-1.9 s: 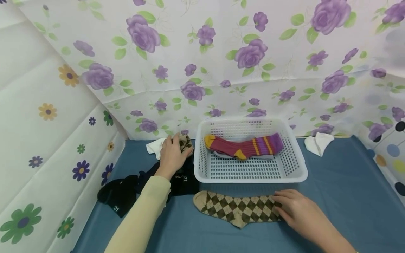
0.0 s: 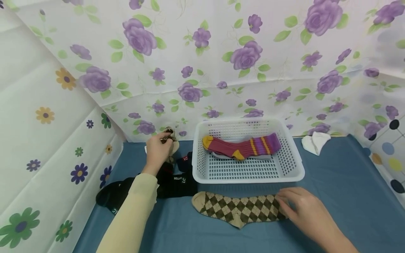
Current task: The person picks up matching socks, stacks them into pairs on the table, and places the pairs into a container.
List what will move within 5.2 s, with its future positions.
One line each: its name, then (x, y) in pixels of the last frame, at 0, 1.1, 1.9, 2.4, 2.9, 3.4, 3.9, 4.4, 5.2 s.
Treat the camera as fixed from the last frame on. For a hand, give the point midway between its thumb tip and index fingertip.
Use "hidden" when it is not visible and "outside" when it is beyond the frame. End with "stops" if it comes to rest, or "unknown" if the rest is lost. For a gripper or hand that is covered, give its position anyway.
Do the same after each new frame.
brown argyle sock: (170, 139) (198, 145) (246, 177) (236, 167) (249, 180) (248, 188) (229, 180) (228, 175) (237, 182)
left hand: (170, 135) (194, 145) (243, 183) (233, 166) (235, 167) (249, 172) (228, 155) (203, 147) (188, 174)
right hand: (272, 198) (257, 195) (249, 182) (251, 177) (245, 171) (240, 177) (239, 194) (254, 186) (276, 181)

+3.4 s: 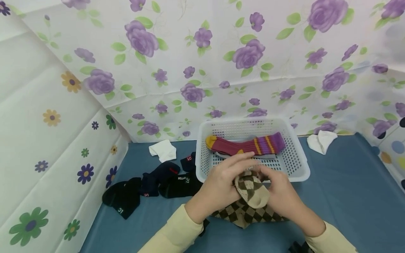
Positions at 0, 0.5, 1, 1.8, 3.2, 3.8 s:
brown argyle sock: (251, 188) (232, 180) (231, 175) (240, 182) (245, 202) (245, 207)
left hand: (252, 172) (230, 155) (205, 147) (191, 174) (201, 191) (201, 193)
right hand: (243, 177) (242, 195) (257, 186) (280, 182) (280, 193) (279, 197)

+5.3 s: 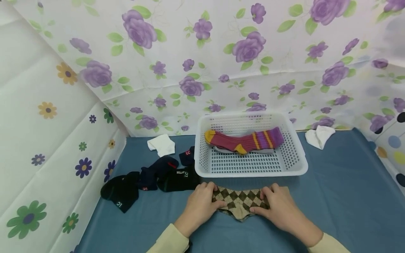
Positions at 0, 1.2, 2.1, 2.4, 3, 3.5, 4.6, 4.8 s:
brown argyle sock: hidden hidden hidden (243, 206) (246, 186) (246, 148) hidden hidden
brown argyle sock: (240, 202) (242, 201) (243, 202) (242, 203) (246, 182) (246, 144) (243, 137) (243, 138)
left hand: (219, 195) (204, 189) (206, 192) (203, 196) (201, 174) (199, 138) (207, 129) (208, 129)
right hand: (253, 203) (274, 193) (276, 198) (279, 199) (291, 176) (292, 139) (275, 131) (272, 129)

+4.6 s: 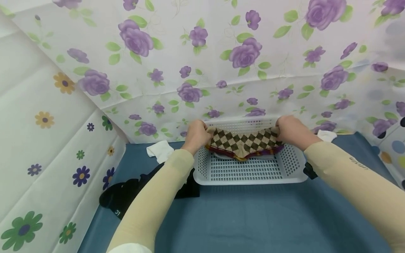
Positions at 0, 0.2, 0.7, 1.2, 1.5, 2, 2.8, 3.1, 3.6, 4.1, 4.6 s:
white ankle sock: (327, 136) (327, 136) (327, 136) (327, 136) (327, 136) (327, 136) (327, 136) (327, 136) (327, 136) (317, 138) (316, 147)
left hand: (206, 135) (206, 135) (205, 134) (208, 139) (212, 143) (211, 135) (216, 185) (221, 203) (219, 203) (219, 203) (224, 208)
right hand: (274, 135) (272, 134) (269, 131) (268, 139) (265, 146) (264, 141) (266, 192) (273, 200) (308, 145) (302, 142) (309, 157)

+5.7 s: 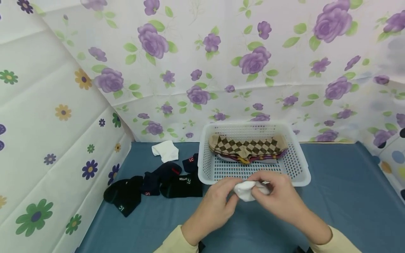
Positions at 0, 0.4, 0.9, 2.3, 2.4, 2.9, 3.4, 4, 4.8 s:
white ankle sock: (249, 190) (239, 199) (242, 199) (238, 202) (237, 207) (240, 205) (248, 199) (244, 208) (244, 211)
left hand: (241, 185) (234, 184) (232, 182) (226, 187) (230, 191) (241, 192) (234, 201) (218, 198) (217, 199)
right hand: (247, 183) (239, 191) (239, 187) (244, 205) (240, 204) (232, 189) (252, 189) (260, 200) (259, 199)

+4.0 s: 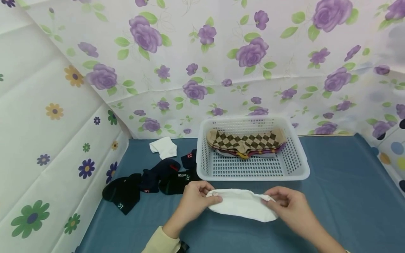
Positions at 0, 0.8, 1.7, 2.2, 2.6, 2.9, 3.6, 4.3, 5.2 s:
white ankle sock: (163, 147) (163, 147) (163, 147) (163, 147) (163, 147) (163, 147) (170, 146) (170, 148) (203, 166)
left hand: (216, 194) (216, 195) (222, 203) (222, 203) (214, 198) (182, 156) (168, 142) (167, 150) (203, 164)
right hand: (259, 195) (258, 194) (256, 205) (256, 207) (254, 205) (256, 200) (256, 199) (261, 197) (255, 196)

